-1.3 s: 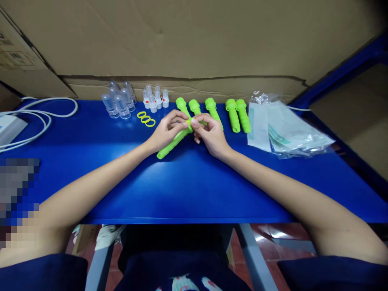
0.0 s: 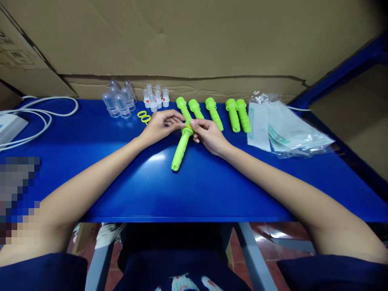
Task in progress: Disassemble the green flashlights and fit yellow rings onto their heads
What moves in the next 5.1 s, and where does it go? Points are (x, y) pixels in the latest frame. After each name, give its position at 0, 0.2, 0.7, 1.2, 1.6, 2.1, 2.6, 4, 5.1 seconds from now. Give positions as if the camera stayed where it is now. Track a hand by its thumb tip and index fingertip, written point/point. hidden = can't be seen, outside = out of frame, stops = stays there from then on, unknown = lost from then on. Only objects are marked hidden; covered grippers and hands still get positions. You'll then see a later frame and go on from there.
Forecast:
green flashlight: (181, 147) (180, 148) (182, 149) (181, 148) (184, 150) (185, 149) (192, 150) (196, 137) (194, 139)
yellow ring: (188, 127) (187, 128) (188, 128) (189, 127) (188, 128) (189, 128) (186, 127) (182, 121) (186, 119)
left hand: (187, 127)/(185, 124) (182, 128)/(183, 131) (182, 129)/(181, 133) (183, 126)/(181, 130) (181, 127)/(181, 131) (184, 127)/(186, 123) (186, 129)/(184, 130) (180, 123)/(179, 123) (175, 117)/(178, 122)
right hand: (189, 122)/(188, 129) (184, 122)/(187, 131) (187, 122)/(188, 131) (189, 121)/(191, 131) (189, 123)/(192, 132) (191, 121)/(189, 131) (187, 122)/(187, 131) (184, 131)/(184, 122) (179, 131)/(186, 122)

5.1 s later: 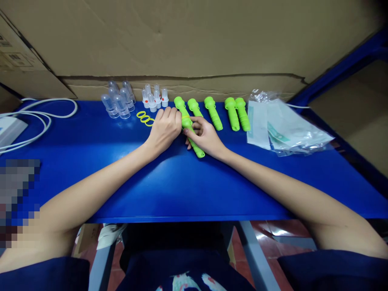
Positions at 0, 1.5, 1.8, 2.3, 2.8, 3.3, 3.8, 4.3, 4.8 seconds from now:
left hand: (175, 117)/(177, 122) (183, 118)/(178, 121) (183, 119)/(176, 114) (178, 120)/(177, 125) (176, 122)/(176, 126) (176, 123)/(174, 127) (179, 123)/(175, 125) (184, 123)/(181, 122) (182, 121)/(183, 122)
right hand: (178, 131)/(185, 121) (181, 131)/(185, 117) (184, 128)/(188, 117) (179, 133)/(188, 117) (178, 137)/(188, 120) (182, 132)/(179, 121) (183, 137)/(181, 127) (187, 134)/(178, 118) (188, 133)/(177, 119)

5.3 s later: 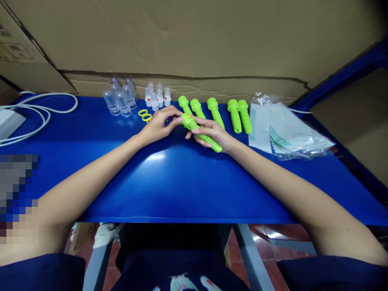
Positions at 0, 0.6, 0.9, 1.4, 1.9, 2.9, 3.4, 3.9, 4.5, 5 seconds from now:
left hand: (184, 119)/(185, 121) (187, 118)/(183, 114) (181, 117)/(179, 121) (179, 122)/(177, 127) (178, 124)/(176, 130) (189, 111)/(182, 128) (195, 116)/(188, 127) stops
right hand: (191, 132)/(180, 119) (189, 121)/(183, 123) (188, 120)/(187, 122) (186, 124)/(186, 123) (188, 123)/(187, 120) (186, 128)/(188, 117) (185, 130)/(189, 116) (183, 130)/(186, 117) (183, 131)/(191, 120) (183, 131)/(191, 120)

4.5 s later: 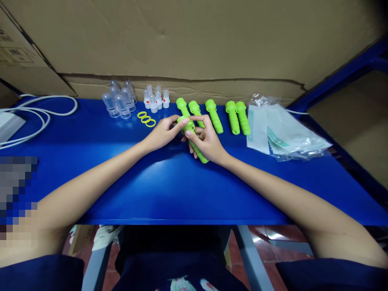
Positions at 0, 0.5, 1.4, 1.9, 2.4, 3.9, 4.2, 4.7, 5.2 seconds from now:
green flashlight: (194, 141) (195, 141) (196, 145) (197, 145) (196, 145) (177, 126) stops
yellow ring: (187, 122) (188, 121) (187, 126) (188, 127) (187, 127) (177, 108) stops
left hand: (193, 118)/(186, 129) (191, 119)/(186, 129) (190, 122)/(184, 133) (191, 126)/(184, 133) (191, 126)/(186, 131) (173, 105)/(174, 113) (172, 104)/(172, 111) (174, 104)/(170, 112) (179, 108)/(171, 113)
right hand: (181, 133)/(189, 121) (182, 133)/(189, 122) (179, 137)/(190, 125) (178, 140)/(192, 127) (179, 140)/(191, 127) (168, 134)/(176, 114) (166, 131)/(174, 111) (166, 135)/(173, 111) (169, 131)/(177, 115)

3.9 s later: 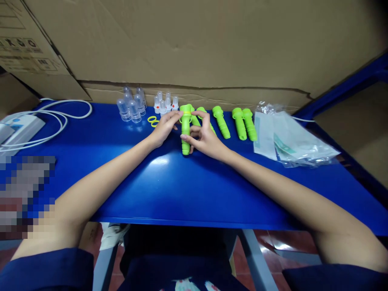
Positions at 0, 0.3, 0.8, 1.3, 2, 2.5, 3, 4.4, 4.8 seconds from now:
left hand: (183, 110)/(183, 118) (182, 110)/(180, 116) (183, 110)/(179, 117) (189, 114)/(180, 118) (186, 119)/(181, 115) (189, 119)/(185, 117) (191, 120)/(186, 117) (192, 121)/(184, 115) (188, 116)/(185, 113)
right hand: (178, 138)/(186, 119) (175, 135)/(184, 116) (176, 138)/(182, 116) (178, 136)/(186, 120) (186, 126)/(192, 114) (181, 131)/(192, 120) (180, 130)/(191, 119) (185, 129)/(192, 120) (191, 121)/(189, 116)

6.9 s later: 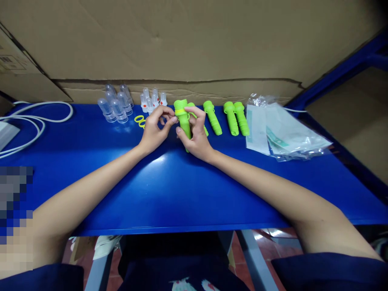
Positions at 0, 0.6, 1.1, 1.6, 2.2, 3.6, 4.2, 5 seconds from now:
left hand: (179, 119)/(174, 117) (181, 120)/(174, 119) (181, 121)/(180, 117) (183, 123)/(184, 118) (183, 123)/(180, 118) (181, 122)/(183, 117) (179, 121)/(176, 109) (181, 122)/(181, 116)
right hand: (177, 129)/(183, 108) (172, 127)/(183, 114) (172, 127)/(183, 115) (172, 129)/(185, 118) (173, 130)/(187, 121) (177, 129)/(179, 111) (174, 128)/(180, 110) (173, 125)/(178, 126)

